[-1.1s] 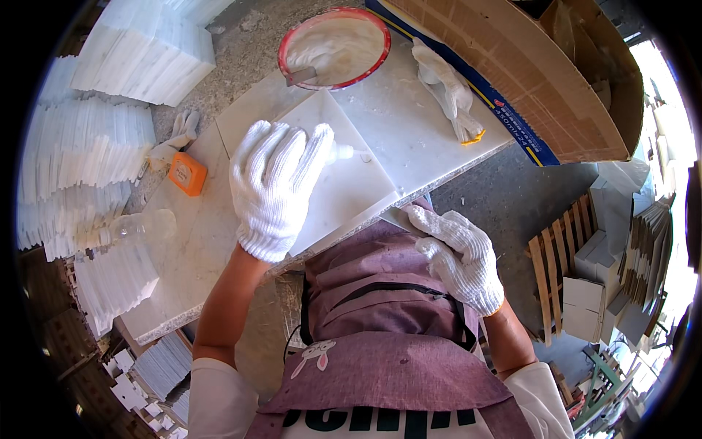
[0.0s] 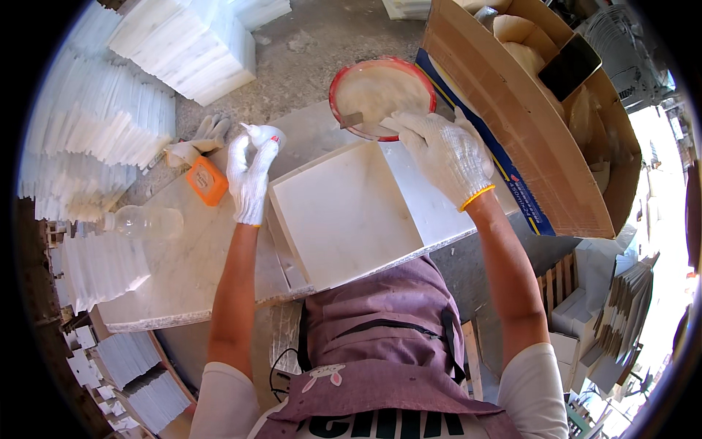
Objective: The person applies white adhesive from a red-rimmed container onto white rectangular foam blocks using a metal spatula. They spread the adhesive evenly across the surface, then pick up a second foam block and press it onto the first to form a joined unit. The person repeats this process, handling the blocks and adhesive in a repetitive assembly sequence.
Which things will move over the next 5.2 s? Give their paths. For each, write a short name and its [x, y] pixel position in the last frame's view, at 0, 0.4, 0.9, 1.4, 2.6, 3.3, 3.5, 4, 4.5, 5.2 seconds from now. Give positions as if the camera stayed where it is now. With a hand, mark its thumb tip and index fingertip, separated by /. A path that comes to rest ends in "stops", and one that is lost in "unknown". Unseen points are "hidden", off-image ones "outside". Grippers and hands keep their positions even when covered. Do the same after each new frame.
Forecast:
flat metal scraper blade: [404, 128] [392, 130] [416, 155] [430, 217] [499, 229] [504, 222] [502, 209] [451, 176] [387, 190] [385, 196]
left hand: [272, 143]/[259, 133] [279, 145]/[267, 135] [280, 142]/[268, 133] [278, 143]/[259, 127] [399, 192]/[396, 141] [411, 294]/[425, 225] [395, 225]/[383, 157] [421, 288]/[427, 237] [384, 283]/[395, 267] [383, 272]/[396, 263]
right hand: [408, 134]/[399, 125] [403, 133]/[396, 126] [434, 165]/[428, 146] [441, 233]/[442, 210] [498, 249]/[496, 221] [508, 242]/[498, 232] [505, 238]/[495, 225] [470, 205]/[464, 185] [424, 197]/[408, 181] [421, 203]/[404, 186]

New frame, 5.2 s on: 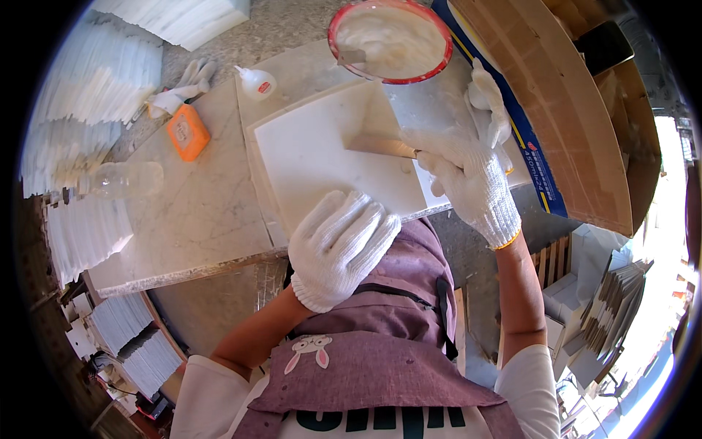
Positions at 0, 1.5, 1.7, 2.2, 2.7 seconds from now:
flat metal scraper blade: [384, 146] [381, 155] [413, 201] [403, 274] [463, 188]
left hand: [377, 234]/[393, 225] [380, 226]/[395, 219] [379, 224]/[393, 219] [394, 284]/[390, 243] [394, 300]/[387, 294]
right hand: [427, 158]/[408, 137] [426, 165]/[406, 144] [459, 204]/[439, 185] [420, 291]/[431, 241] [487, 206]/[485, 191]

